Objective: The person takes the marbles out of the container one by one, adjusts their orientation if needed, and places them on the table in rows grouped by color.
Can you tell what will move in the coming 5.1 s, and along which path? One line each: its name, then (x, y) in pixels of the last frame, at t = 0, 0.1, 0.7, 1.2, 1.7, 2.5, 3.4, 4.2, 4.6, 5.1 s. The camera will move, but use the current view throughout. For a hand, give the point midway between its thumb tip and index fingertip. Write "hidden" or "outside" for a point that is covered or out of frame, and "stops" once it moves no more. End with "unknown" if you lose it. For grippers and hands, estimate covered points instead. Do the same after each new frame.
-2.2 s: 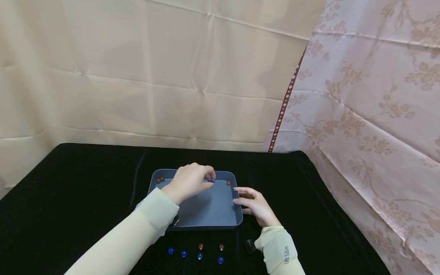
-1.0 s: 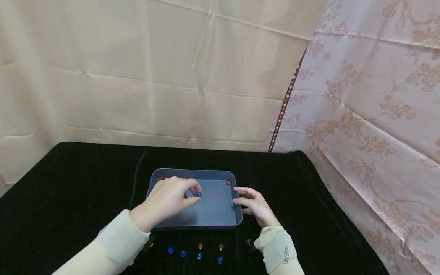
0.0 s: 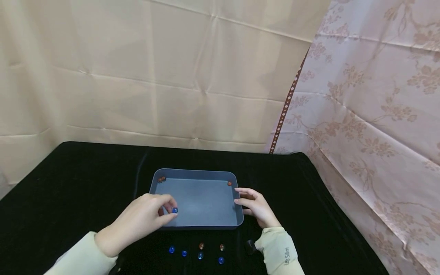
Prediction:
blue glass marble: (175, 210) (174, 213) (167, 233) (160, 243) (159, 245) stops
left hand: (177, 213) (176, 216) (170, 237) (163, 247) (162, 249) (160, 250) (161, 247) (163, 229) (171, 210) (182, 197)

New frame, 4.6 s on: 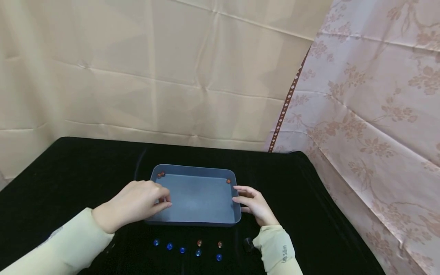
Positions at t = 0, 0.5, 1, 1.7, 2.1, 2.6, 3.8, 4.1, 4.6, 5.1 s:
left hand: (170, 207) (181, 195) (188, 182) (211, 174) (221, 176) (226, 179) (232, 188) (229, 188) (228, 185) (225, 185)

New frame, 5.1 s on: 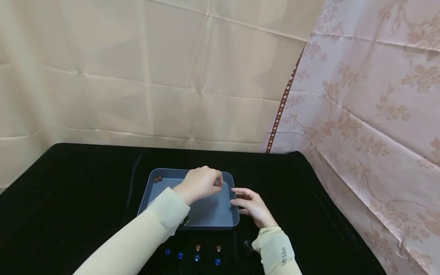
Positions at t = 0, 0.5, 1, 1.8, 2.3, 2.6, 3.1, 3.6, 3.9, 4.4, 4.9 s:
amber glass marble: (221, 185) (203, 190) (197, 199) (187, 218) (186, 227) (187, 233) (186, 237) (185, 238) (184, 240) (182, 241) (182, 243)
left hand: (222, 187) (205, 194) (199, 203) (191, 222) (189, 230) (189, 235) (188, 241) (187, 241) (187, 242) (185, 244) (184, 246)

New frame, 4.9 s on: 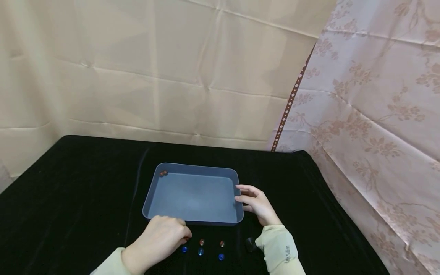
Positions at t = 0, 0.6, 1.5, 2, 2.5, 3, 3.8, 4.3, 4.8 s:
amber glass marble: (187, 238) (187, 238) (192, 245) stops
left hand: (189, 241) (189, 241) (193, 238) (192, 225) (191, 220) (182, 202) (171, 182) (166, 176) (166, 175)

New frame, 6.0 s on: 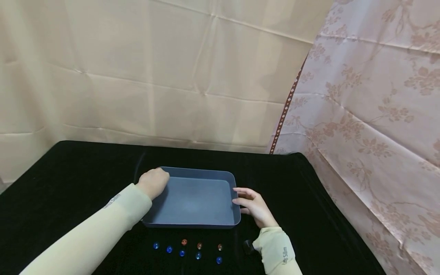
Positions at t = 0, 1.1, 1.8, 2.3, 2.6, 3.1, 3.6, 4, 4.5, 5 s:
amber glass marble: hidden (174, 205) (172, 211) hidden hidden hidden hidden hidden hidden (182, 251)
blue-gray plastic tray: (192, 199) (192, 199) (192, 199) (192, 199) (192, 199) (192, 199) (192, 199) (198, 207) stops
left hand: (164, 184) (176, 206) (186, 217) (187, 236) (187, 243) (184, 247) (184, 250) (183, 247) (185, 250) (185, 253)
right hand: (234, 194) (241, 200) stops

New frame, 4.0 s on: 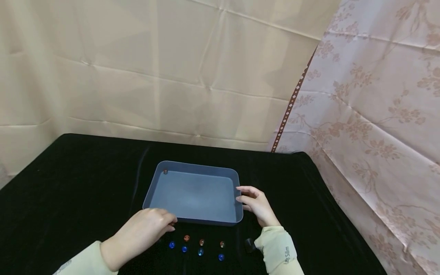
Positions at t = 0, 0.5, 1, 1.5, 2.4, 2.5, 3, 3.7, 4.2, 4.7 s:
left hand: (175, 228) (177, 231) (178, 234) (178, 236) (177, 237) (177, 237) (180, 229) (176, 193) (167, 177) (165, 171)

